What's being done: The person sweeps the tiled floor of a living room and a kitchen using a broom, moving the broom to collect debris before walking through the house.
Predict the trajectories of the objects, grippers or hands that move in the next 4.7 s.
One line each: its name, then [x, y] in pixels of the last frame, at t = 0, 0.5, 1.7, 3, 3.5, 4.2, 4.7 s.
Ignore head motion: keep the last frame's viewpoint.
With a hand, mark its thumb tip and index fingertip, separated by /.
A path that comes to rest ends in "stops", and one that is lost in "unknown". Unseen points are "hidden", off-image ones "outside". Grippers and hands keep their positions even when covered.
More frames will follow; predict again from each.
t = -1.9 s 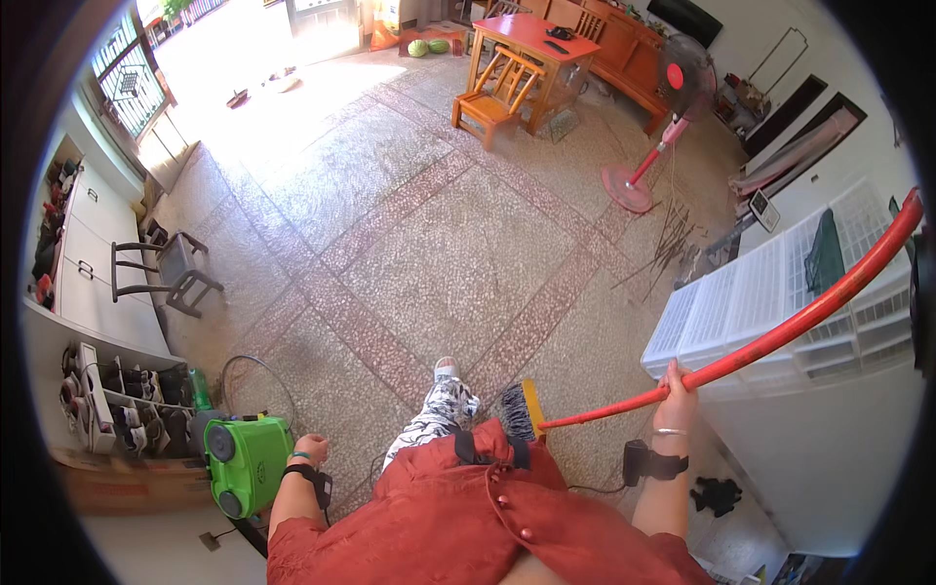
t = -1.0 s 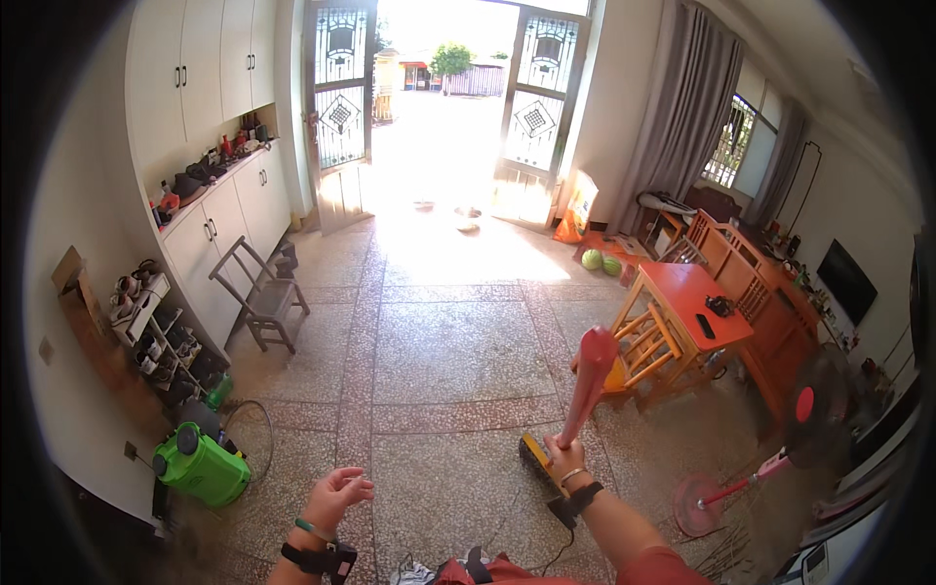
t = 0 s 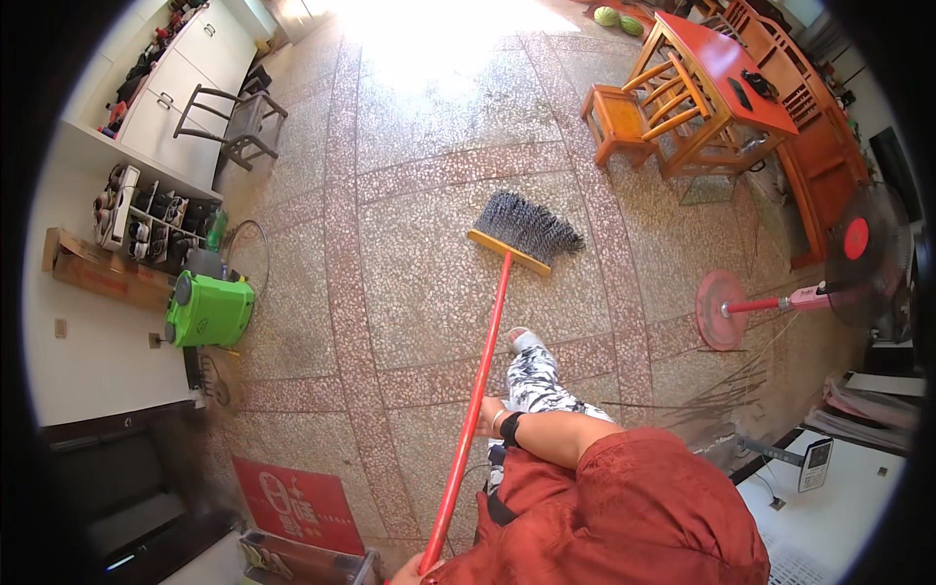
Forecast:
red-handled mop with grey head: [494, 322] [515, 266] [499, 180] [592, 255] [569, 336] [581, 255] [590, 136]
left hand: [429, 565]/[436, 562] [503, 491]/[511, 496] [553, 335]/[553, 339] [621, 537]/[623, 515] outside/[609, 579] [634, 478]/[612, 475] [665, 233]/[655, 239]
right hand: [478, 396]/[470, 408] [504, 335]/[501, 352] [482, 230]/[483, 245] [583, 346]/[576, 333] [554, 432]/[554, 435] [572, 339]/[573, 342] [582, 198]/[585, 197]

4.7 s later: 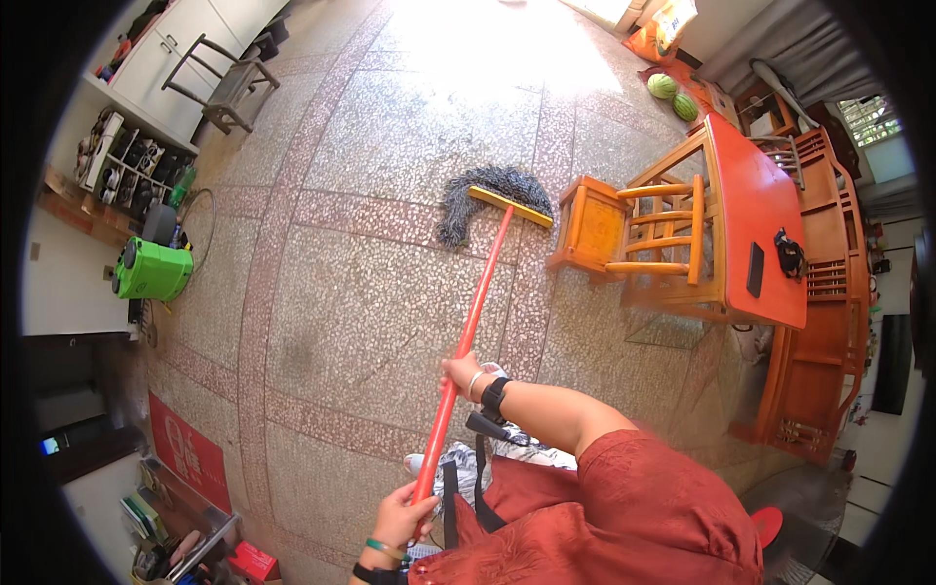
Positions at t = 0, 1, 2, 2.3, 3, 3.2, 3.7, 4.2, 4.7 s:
red-handled mop with grey head: [480, 300] [455, 322] [462, 137] [444, 172] [424, 290] [419, 257] [418, 136] [401, 152] [376, 267]
left hand: [444, 494]/[440, 486] [403, 554]/[403, 548] [445, 265]/[441, 268] [446, 384]/[443, 386] [400, 523]/[402, 519] [400, 520]/[401, 517] [423, 271]/[419, 278] [406, 303]/[403, 308] [445, 496]/[449, 499]
right hand: [447, 359]/[458, 353] [415, 431]/[426, 423] [439, 198]/[444, 198] [422, 277]/[434, 272] [406, 423]/[415, 414] [392, 391]/[403, 383] [407, 202]/[411, 205] [404, 243]/[406, 243] [390, 372]/[400, 376]

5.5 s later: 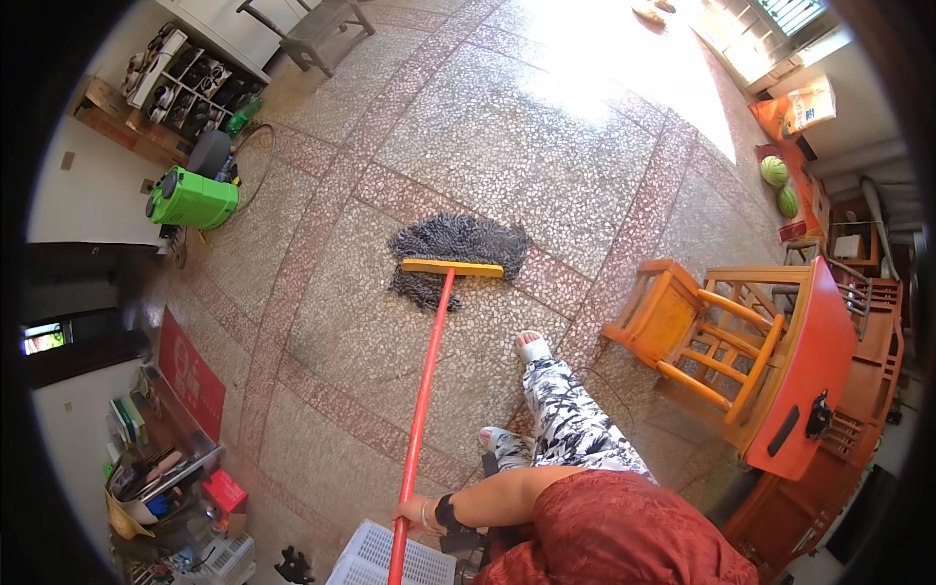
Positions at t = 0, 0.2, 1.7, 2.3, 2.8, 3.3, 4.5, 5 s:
red-handled mop with grey head: [429, 373] [429, 323] [558, 226] [518, 359] [597, 232] [663, 153] [545, 349] [599, 278]
left hand: outside outside [495, 472]/[477, 460] outside [479, 488]/[470, 478] [653, 301]/[640, 295] outside [493, 546]/[494, 536]
right hand: [391, 514]/[396, 515] [379, 467]/[383, 468] [512, 326]/[514, 328] [436, 478]/[435, 480] [524, 326]/[525, 330] [623, 186]/[625, 194] [456, 452]/[460, 453] [505, 389]/[506, 391]

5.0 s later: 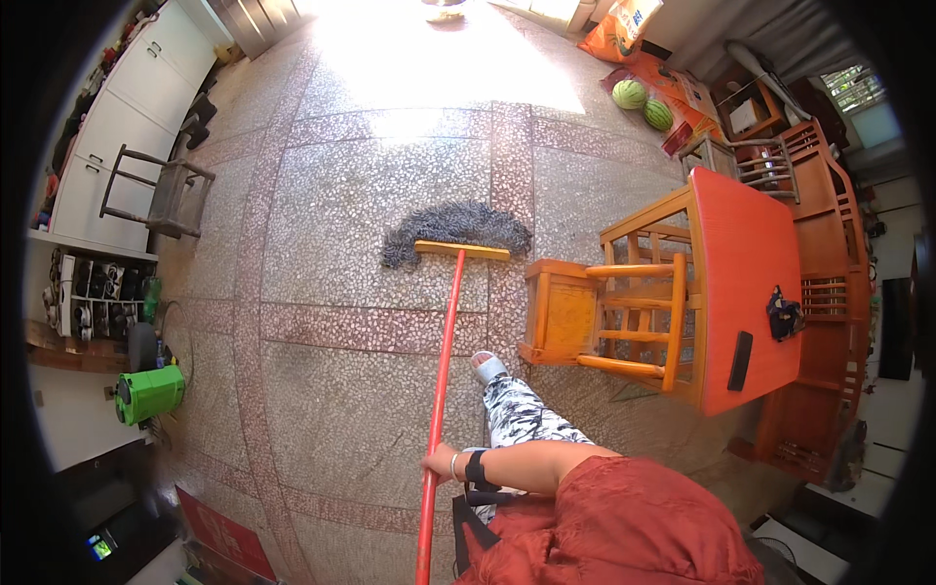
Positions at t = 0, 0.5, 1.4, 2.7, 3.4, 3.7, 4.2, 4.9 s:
red-handled mop with grey head: [446, 344] [494, 218] [463, 310] [543, 258] [539, 259] [531, 256] [555, 230] [462, 362]
left hand: outside [483, 420]/[467, 416] [365, 537]/[345, 523] [416, 459]/[401, 428] [395, 471]/[378, 436] [390, 479]/[370, 442] [500, 424]/[481, 402] [455, 576]/[435, 559]
right hand: [422, 465]/[425, 465] [469, 280]/[468, 285] [406, 370]/[408, 374] [471, 305]/[472, 307] [453, 308]/[456, 309] [447, 310]/[448, 314] [504, 291]/[507, 290] [439, 423]/[442, 421]

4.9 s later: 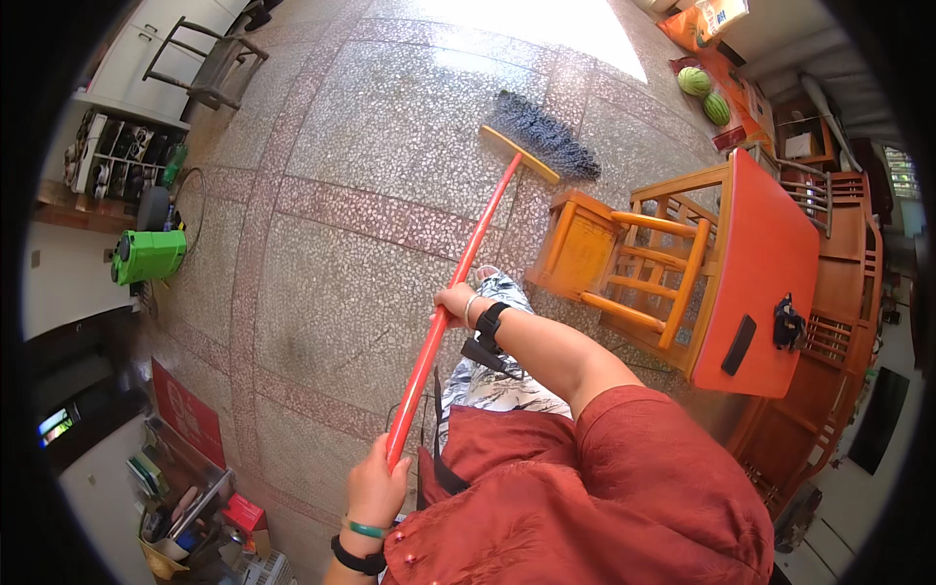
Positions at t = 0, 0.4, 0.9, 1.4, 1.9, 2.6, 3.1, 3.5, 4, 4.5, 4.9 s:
red-handled mop with grey head: [478, 234] [403, 353] [427, 403] [445, 450] [462, 487] [408, 515] [290, 531] [269, 537] [323, 499] [340, 450] [288, 405]
left hand: [407, 462]/[391, 436] [390, 574]/[369, 554] outside outside outside outside/[324, 581] outside outside outside outside [311, 576]/[309, 569]
right hand: [435, 302]/[438, 301] [377, 429]/[388, 436] [415, 443]/[428, 433] [415, 469]/[425, 461] [437, 475]/[436, 469] [444, 452]/[445, 459] [315, 444]/[318, 445] [282, 447]/[282, 450] [337, 501]/[340, 504] [371, 511]/[374, 516] [305, 451]/[307, 452]

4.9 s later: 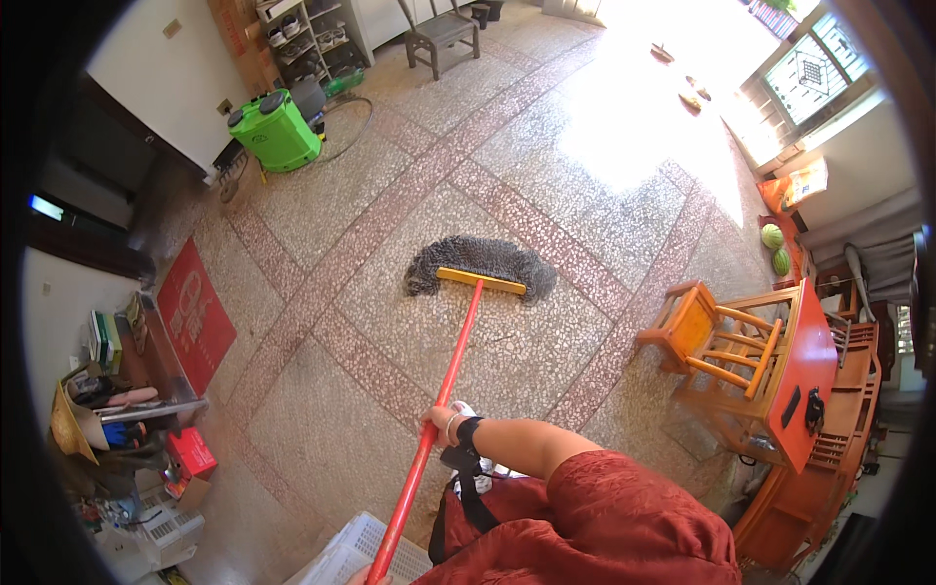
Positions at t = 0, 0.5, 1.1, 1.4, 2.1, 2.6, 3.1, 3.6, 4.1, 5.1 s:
red-handled mop with grey head: [461, 348] [452, 295] [472, 191] [465, 152] [495, 86] [527, 72] [492, 80] [414, 96] [282, 136] [198, 156]
left hand: [380, 577]/[376, 567] [379, 463]/[373, 455] [375, 291]/[365, 293] [371, 215]/[363, 219] [447, 101]/[441, 105] [506, 76]/[506, 82] [442, 63]/[441, 69] [343, 54]/[336, 67] [198, 94]/[189, 105] [140, 134]/[132, 133]
right hand: [418, 418]/[420, 420] [413, 363]/[414, 362] [419, 247]/[423, 247] [418, 208]/[421, 208] [483, 126]/[487, 124] [533, 103]/[535, 101] [506, 106]/[503, 117] [442, 128]/[443, 128] [320, 175]/[322, 169] [254, 186]/[246, 188]

